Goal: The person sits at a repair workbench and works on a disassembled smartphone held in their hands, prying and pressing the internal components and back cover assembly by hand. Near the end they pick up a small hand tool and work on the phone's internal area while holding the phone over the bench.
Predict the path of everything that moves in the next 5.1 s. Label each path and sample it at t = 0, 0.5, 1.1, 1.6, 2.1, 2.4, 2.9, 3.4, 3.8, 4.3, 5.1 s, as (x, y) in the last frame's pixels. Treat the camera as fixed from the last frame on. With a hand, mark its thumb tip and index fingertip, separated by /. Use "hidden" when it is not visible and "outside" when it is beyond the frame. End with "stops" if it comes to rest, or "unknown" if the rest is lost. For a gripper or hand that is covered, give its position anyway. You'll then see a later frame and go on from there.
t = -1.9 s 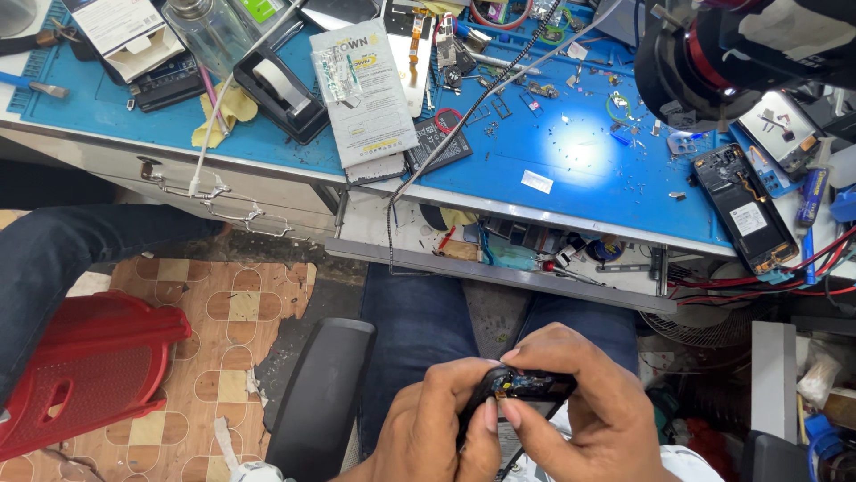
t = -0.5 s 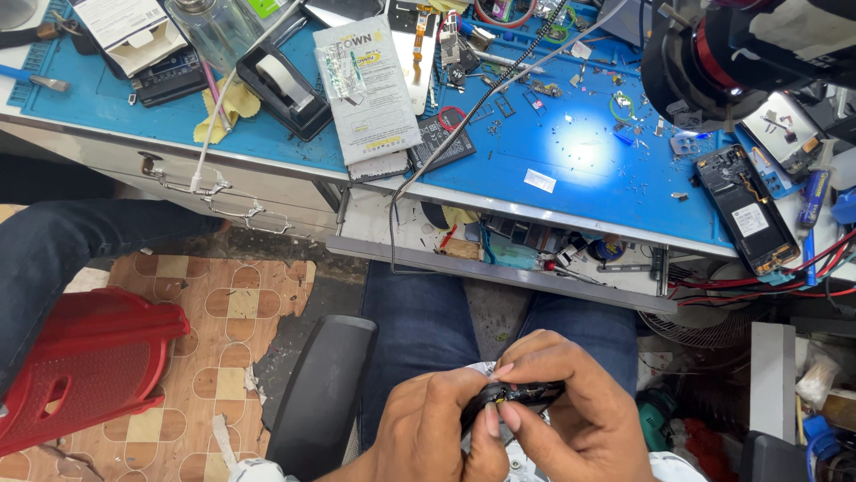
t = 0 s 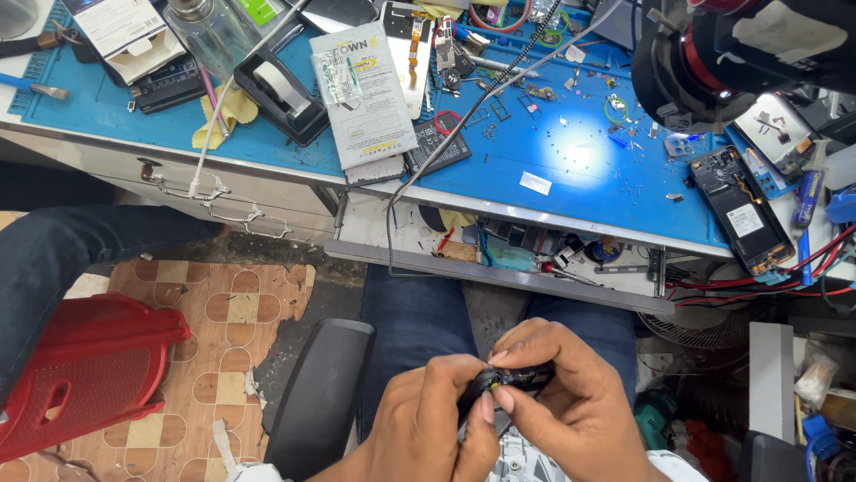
opened smartphone with white battery: (508, 384) (507, 382) (509, 387) (511, 389) (510, 387) (509, 386) (503, 387) (500, 417) (496, 423) (492, 410) (500, 439)
left hand: (485, 401)/(473, 375) (485, 397)/(478, 378) (493, 400)/(479, 373) (496, 404)/(479, 376) (496, 404)/(481, 378) (494, 402)/(481, 374) (494, 403)/(479, 375) (501, 421)/(483, 390) (499, 425)/(483, 397) (498, 414)/(482, 393) (502, 435)/(483, 419)
right hand: (501, 396)/(505, 369) (500, 393)/(504, 368) (515, 404)/(506, 366) (517, 398)/(507, 369) (513, 397)/(505, 374) (516, 395)/(508, 375) (515, 394)/(506, 374) (515, 428)/(503, 395) (515, 427)/(505, 397) (508, 416)/(496, 394) (513, 430)/(512, 413)

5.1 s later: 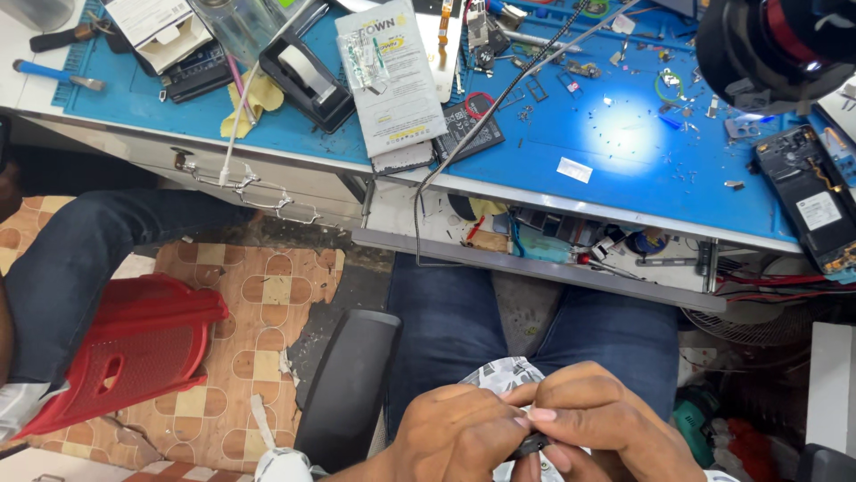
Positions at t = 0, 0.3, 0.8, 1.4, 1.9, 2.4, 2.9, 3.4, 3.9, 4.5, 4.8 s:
opened smartphone with white battery: (530, 443) (522, 427) (540, 439) (533, 451) (525, 446) (526, 416) (525, 401) (525, 386) (521, 419) (505, 403) (505, 405)
left hand: (531, 438)/(512, 422) (527, 426)/(507, 409) (518, 431)/(498, 394) (505, 440)/(495, 415) (512, 442)/(502, 416) (509, 418)/(503, 399) (509, 415)/(501, 376) (509, 395)/(504, 376) (512, 376)/(501, 376) (517, 341)/(502, 353) (514, 343)/(501, 355)
right hand: (544, 435)/(543, 418) (544, 419)/(539, 403) (560, 446)/(555, 391) (540, 440)/(549, 397) (516, 453)/(528, 420) (521, 431)/(524, 399) (519, 412)/(534, 371) (517, 392)/(530, 361) (537, 386)/(542, 384) (533, 348)/(531, 365) (533, 347)/(528, 365)

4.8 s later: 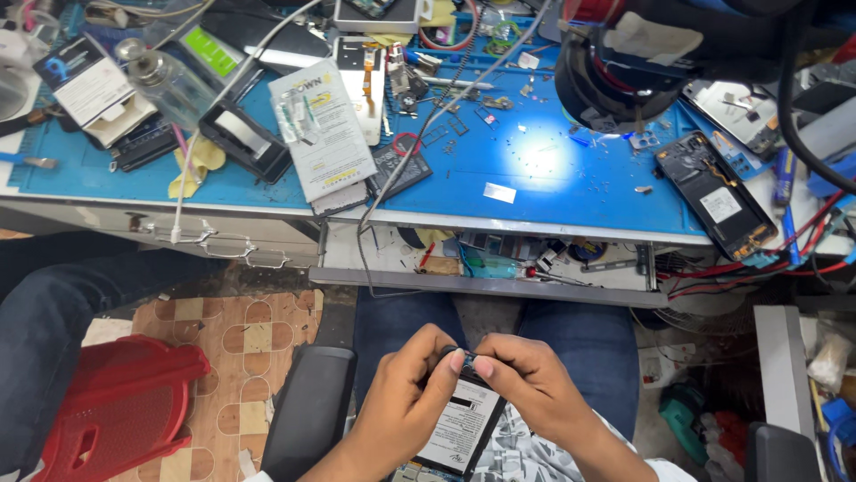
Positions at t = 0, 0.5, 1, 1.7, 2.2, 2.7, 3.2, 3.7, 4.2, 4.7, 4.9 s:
opened smartphone with white battery: (457, 419) (467, 427) (444, 328) (373, 303) (386, 308) (397, 315) (432, 329) (417, 304) (445, 306) (447, 332) (452, 352)
black phone midframe with camera cutouts: (713, 194) (713, 194) (713, 194) (713, 194) (713, 194) (717, 199) (620, 262) (517, 311) (454, 306) (448, 326) (450, 350)
left hand: (458, 358)/(449, 371) (453, 382)/(451, 382) (333, 284)/(402, 279) (345, 270)/(385, 260) (371, 287)/(407, 284) (386, 286)/(421, 291) (370, 297)/(430, 278) (354, 271)/(429, 259) (391, 296)/(460, 283) (398, 288)/(448, 279) (436, 317)/(452, 293)
right hand: (479, 360)/(480, 378) (485, 382)/(487, 391) (536, 351)/(510, 332) (590, 297)/(604, 288) (687, 229)/(758, 175) (691, 223)/(754, 158) (637, 287)/(616, 233) (551, 294)/(521, 294) (430, 338)/(440, 308) (442, 342)/(444, 280) (476, 344)/(472, 250)

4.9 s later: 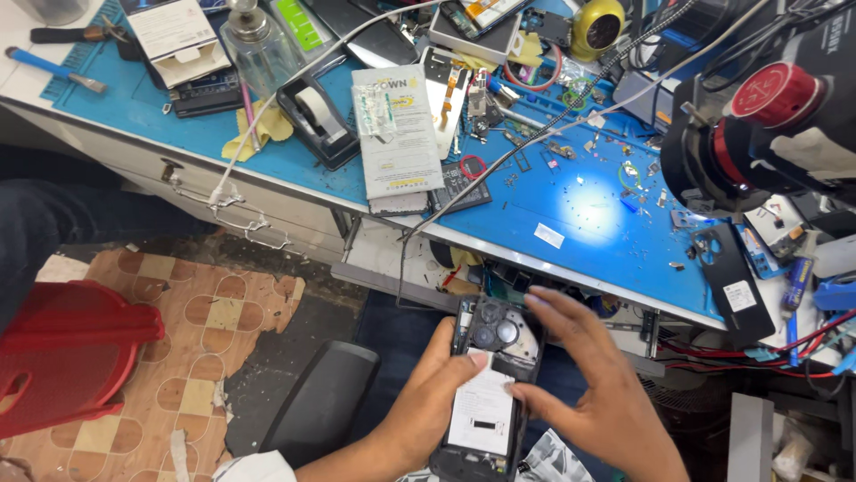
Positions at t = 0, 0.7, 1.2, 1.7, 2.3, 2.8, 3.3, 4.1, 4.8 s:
opened smartphone with white battery: (483, 392) (494, 410) stops
black phone midframe with camera cutouts: (490, 392) (503, 400) (505, 378) (499, 373) (504, 383) (504, 388) (501, 387) (501, 393) (497, 396)
left hand: (475, 353)/(490, 332) (495, 373)/(505, 362) (496, 373)/(511, 365) (490, 371)/(503, 360) (502, 393)/(506, 373) (502, 389)/(505, 385) (495, 388)/(505, 382) (491, 373)/(505, 378) (485, 395)/(506, 380)
right hand: (516, 392)/(533, 297) (552, 343)/(549, 320) (547, 318)/(548, 298) (515, 381)/(524, 368) (515, 383)/(522, 376) (518, 387)/(527, 379) (500, 378)/(508, 371) (510, 381)/(518, 371) (494, 380)/(502, 368)

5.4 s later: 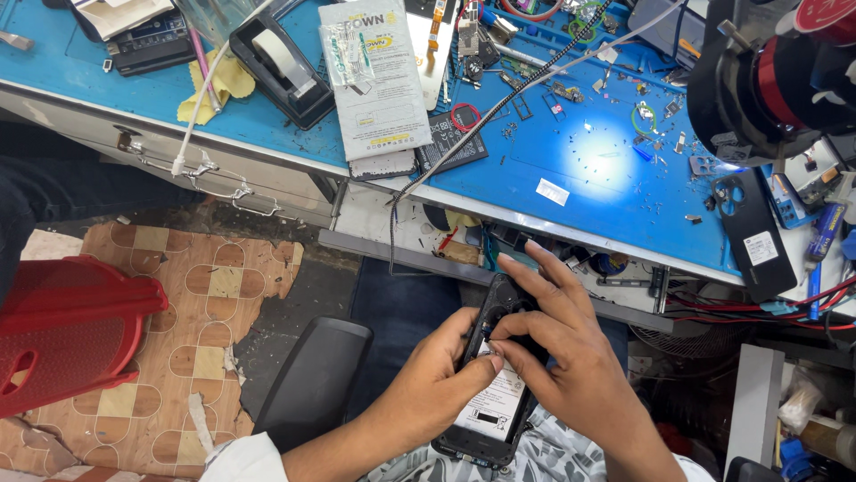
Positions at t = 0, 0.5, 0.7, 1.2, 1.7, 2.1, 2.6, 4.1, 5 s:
black phone midframe with camera cutouts: (498, 371) (503, 374) (504, 375) (503, 376) (505, 382) (501, 381) (501, 390) (505, 384) (500, 376)
left hand: (499, 358)/(506, 336) (495, 362)/(506, 341) (494, 366)/(502, 345) (493, 363)/(502, 346) (493, 367)/(507, 351) (489, 369)/(504, 346) (494, 377)/(506, 358) (493, 368)/(506, 359) (485, 362)/(494, 357)
right hand: (492, 351)/(501, 339) (530, 340)/(544, 288) (520, 351)/(540, 283) (505, 345)/(523, 289) (520, 339)/(515, 286) (530, 340)/(529, 270) (539, 357)/(533, 307) (515, 373)/(527, 290) (513, 348)/(523, 280)

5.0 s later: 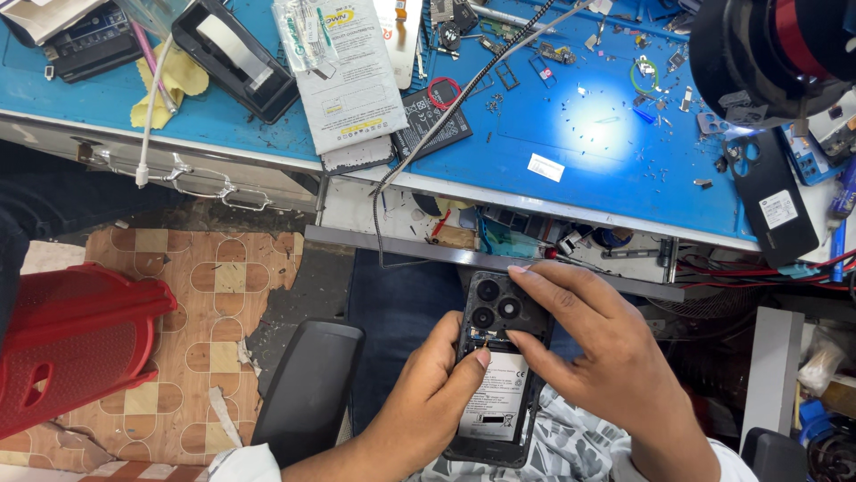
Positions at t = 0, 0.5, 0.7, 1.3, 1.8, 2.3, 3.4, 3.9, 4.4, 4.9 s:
opened smartphone with white battery: (495, 383) (499, 383) (499, 385) (500, 389) (501, 386) (497, 381) (503, 384) (500, 384) (496, 363) (502, 352)
black phone midframe with camera cutouts: (500, 368) (503, 369) (504, 364) (505, 366) (506, 366) (502, 364) (506, 381) (503, 380) (497, 360) (502, 349)
left hand: (485, 353)/(494, 346) (490, 358)/(499, 345) (491, 359)/(500, 343) (494, 359)/(499, 349) (495, 364)/(501, 349) (490, 355)/(495, 347) (469, 330)/(501, 333) (477, 334)/(501, 340) (455, 309)/(489, 307) (457, 301)/(493, 297)
right hand: (512, 338)/(517, 267) (515, 339)/(519, 268) (519, 336)/(526, 267) (502, 347)/(525, 267) (501, 344)/(523, 268) (492, 342)/(512, 278) (547, 309)/(545, 290) (532, 312)/(531, 289) (527, 369)/(557, 300) (536, 384)/(560, 316)

